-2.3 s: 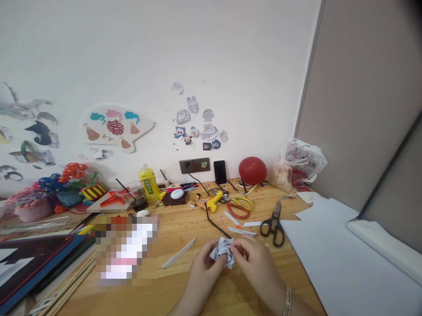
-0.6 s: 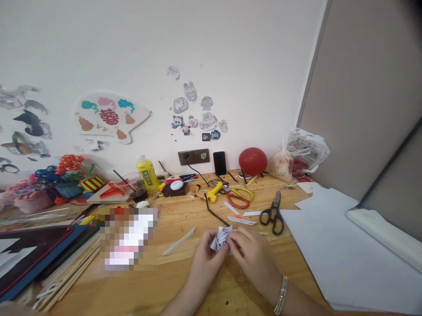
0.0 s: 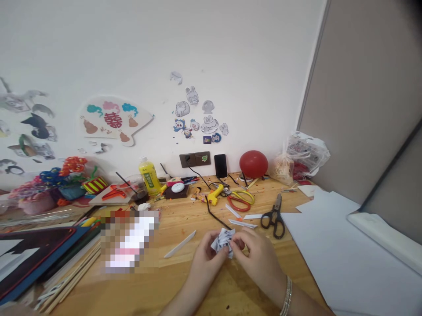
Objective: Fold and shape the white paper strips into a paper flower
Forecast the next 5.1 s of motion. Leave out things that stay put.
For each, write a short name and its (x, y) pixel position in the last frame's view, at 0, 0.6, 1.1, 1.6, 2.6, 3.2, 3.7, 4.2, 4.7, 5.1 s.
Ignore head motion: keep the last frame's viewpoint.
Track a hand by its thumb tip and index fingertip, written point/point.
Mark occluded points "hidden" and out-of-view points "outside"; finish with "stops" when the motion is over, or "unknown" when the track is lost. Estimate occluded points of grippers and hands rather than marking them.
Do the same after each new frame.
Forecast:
left hand: (229, 246)/(226, 236) (226, 247)/(223, 231) (226, 249)/(226, 232) (226, 252)/(228, 235) (224, 252)/(227, 239) (225, 253)/(228, 242) (229, 254)/(227, 239) (228, 257)/(227, 240) (225, 253)/(228, 238) (225, 252)/(228, 237)

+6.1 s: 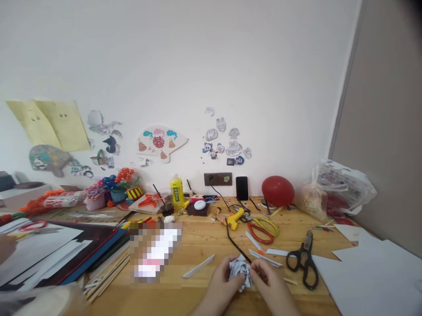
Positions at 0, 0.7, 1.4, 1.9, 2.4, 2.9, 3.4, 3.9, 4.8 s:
white paper flower: (240, 272) (243, 275) (242, 269) (243, 272) (243, 273) (245, 277) (247, 278) (245, 275) (246, 273)
left hand: (247, 274)/(241, 260) (249, 279)/(244, 265) (250, 279)/(242, 258) (250, 284)/(245, 260) (248, 284)/(247, 258) (247, 288)/(250, 262) (248, 290)/(251, 264) (251, 286)/(250, 267) (251, 285)/(248, 270)

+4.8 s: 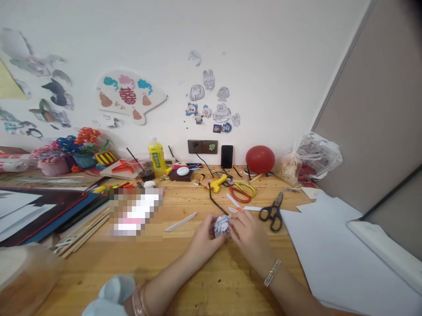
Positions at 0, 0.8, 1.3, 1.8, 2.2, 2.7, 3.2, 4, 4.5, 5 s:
left hand: (226, 234)/(225, 223) (222, 235)/(224, 225) (224, 239)/(226, 225) (226, 244)/(230, 225) (226, 244)/(229, 225) (227, 242)/(229, 223) (228, 244)/(230, 225) (225, 234)/(223, 217) (227, 237)/(224, 219) (229, 239)/(225, 220)
right hand: (231, 223)/(229, 228) (231, 223)/(227, 229) (229, 225)/(228, 232) (230, 224)/(229, 230) (231, 229)/(229, 229) (230, 224)/(228, 231) (230, 227)/(231, 231) (229, 226)/(226, 229) (230, 225)/(228, 228) (234, 219)/(235, 219)

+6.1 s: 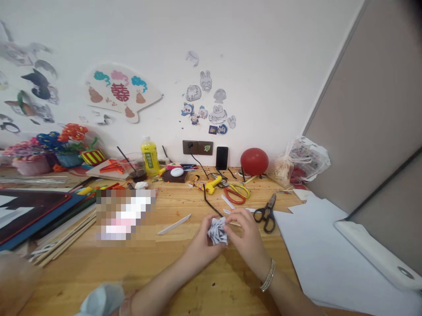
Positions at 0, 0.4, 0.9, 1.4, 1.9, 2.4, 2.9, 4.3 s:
left hand: (225, 244)/(220, 219) (226, 240)/(219, 219) (227, 245)/(222, 218) (226, 248)/(222, 224) (224, 250)/(222, 230) (222, 244)/(220, 225) (221, 238)/(218, 222) (218, 245)/(220, 230)
right hand: (227, 224)/(225, 225) (226, 228)/(223, 231) (227, 229)/(224, 229) (223, 234)/(222, 237) (219, 234)/(222, 239) (222, 233)/(222, 238) (226, 229)/(222, 230) (222, 231)/(223, 236)

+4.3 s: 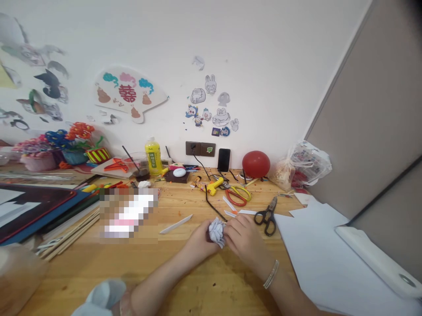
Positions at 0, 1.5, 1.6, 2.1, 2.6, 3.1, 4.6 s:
white paper flower: (217, 233) (216, 224) (215, 222) (215, 229) (214, 234) (214, 235) (217, 229)
left hand: (219, 246)/(221, 231) (223, 235)/(223, 224) (222, 232)/(221, 221) (228, 243)/(219, 218) (228, 247)/(220, 227) (227, 245)/(221, 227) (224, 242)/(216, 218)

